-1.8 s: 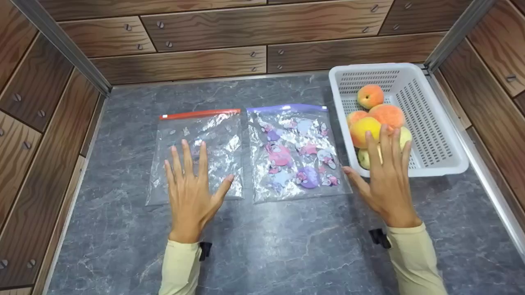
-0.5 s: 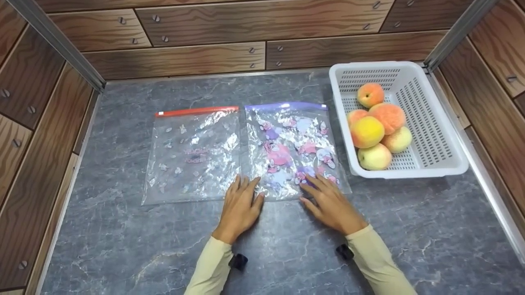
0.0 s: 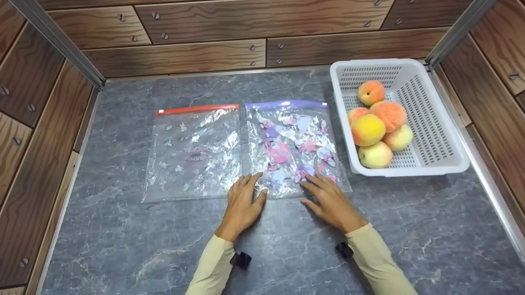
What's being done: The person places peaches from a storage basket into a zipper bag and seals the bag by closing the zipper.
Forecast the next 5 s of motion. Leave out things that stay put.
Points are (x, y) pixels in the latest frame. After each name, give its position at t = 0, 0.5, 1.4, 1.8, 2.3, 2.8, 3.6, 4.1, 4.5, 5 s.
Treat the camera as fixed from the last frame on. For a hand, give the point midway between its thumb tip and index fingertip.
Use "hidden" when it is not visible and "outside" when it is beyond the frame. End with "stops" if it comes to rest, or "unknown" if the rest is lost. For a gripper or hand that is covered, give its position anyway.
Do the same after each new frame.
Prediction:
clear zipper bag with purple zipper and cartoon print: (294, 149) (295, 146) (287, 136) (281, 140) (273, 144) (267, 152) (250, 166) (248, 167) (248, 170) (245, 170)
left hand: (272, 184) (270, 177) (279, 188) (275, 180) (269, 178) (252, 180) (219, 181) (217, 181) (214, 181) (212, 176)
right hand: (308, 194) (311, 187) (296, 178) (284, 184) (278, 191) (280, 192) (317, 171) (320, 172) (315, 177) (311, 181)

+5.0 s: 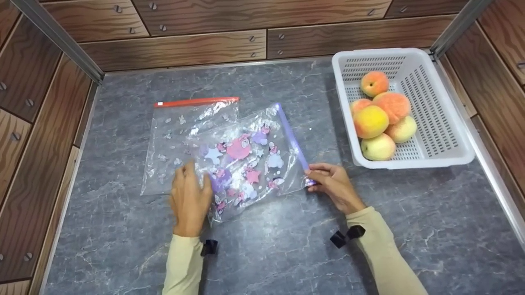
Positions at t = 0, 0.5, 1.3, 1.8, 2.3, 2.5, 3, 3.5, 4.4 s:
clear zipper bag with purple zipper and cartoon print: (246, 163) (242, 166) (237, 171) (235, 174) (233, 174) (232, 175) (233, 175) (230, 174) (241, 168)
left hand: (213, 170) (285, 156) (284, 158) (277, 159) (277, 162) (277, 164) (277, 167) (272, 166) (228, 161)
right hand: (313, 174) (305, 178) (300, 185) (298, 187) (312, 162) (307, 157) (291, 160) (290, 163) (306, 157)

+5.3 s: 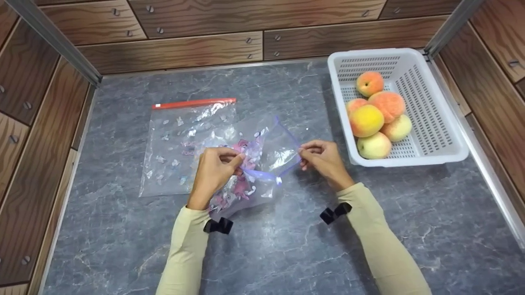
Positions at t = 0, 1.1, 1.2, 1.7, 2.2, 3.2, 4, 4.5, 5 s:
clear zipper bag with purple zipper and cartoon print: (249, 166) (248, 165) (246, 165) (250, 162) (243, 161) (243, 164) (237, 168) stops
left hand: (253, 160) (236, 158) (233, 158) (252, 156) (253, 156) (256, 157) stops
right hand: (306, 155) (313, 154) (313, 154) (308, 157) (306, 155) (303, 155) (318, 141) (361, 109) (364, 127)

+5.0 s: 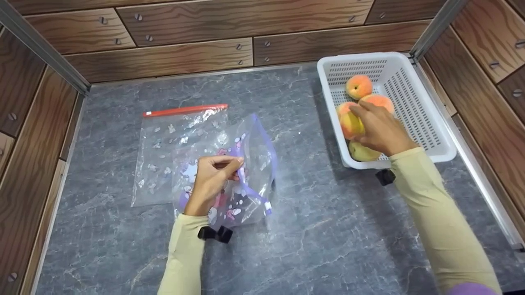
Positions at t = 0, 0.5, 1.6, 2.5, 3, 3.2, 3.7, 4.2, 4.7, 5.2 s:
clear zipper bag with purple zipper and cartoon print: (230, 175) (229, 175) (229, 175) (227, 175) (227, 175) (225, 182) (224, 185) stops
yellow peach with red blush: (356, 125) (356, 124) (309, 118) (266, 149) (264, 153) (257, 167) (258, 173) stops
right hand: (355, 130) (355, 132) (318, 124) (275, 153) (272, 155) (273, 151) (279, 147) (295, 143) (325, 137) (290, 169)

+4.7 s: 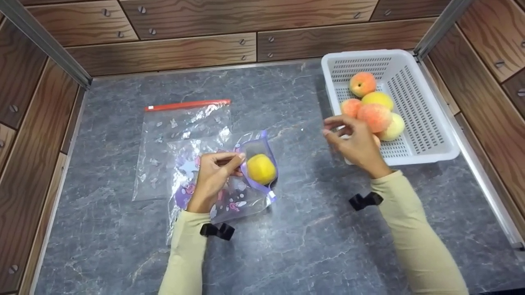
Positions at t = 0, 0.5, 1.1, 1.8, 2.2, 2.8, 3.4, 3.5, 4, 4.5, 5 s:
clear zipper bag with purple zipper and cartoon print: (226, 182) (227, 182) (225, 183) (230, 179) (238, 173) (237, 177) (240, 176) stops
yellow peach with red blush: (261, 169) (261, 169) (261, 169) (254, 167) (224, 184) (230, 181) stops
left hand: (253, 161) (253, 161) (252, 162) (246, 159) (241, 157) (233, 160) (243, 159) stops
right hand: (328, 134) (292, 165) (285, 176) (286, 171) (286, 162) (292, 159) (333, 126) (345, 116) (375, 109) (373, 121) (375, 119)

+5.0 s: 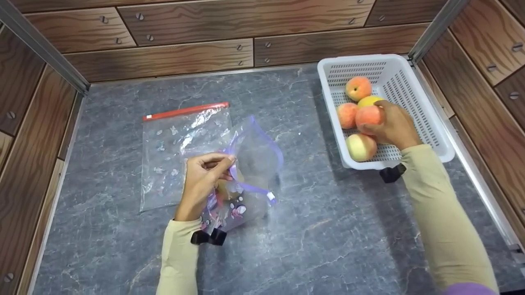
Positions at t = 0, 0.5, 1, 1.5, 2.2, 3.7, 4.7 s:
pinkish-orange peach: (371, 120) (356, 105) (304, 118) (273, 143) (254, 174) stops
right hand: (371, 123) (360, 108) (311, 123) (281, 145) (277, 148) (382, 126) (382, 135)

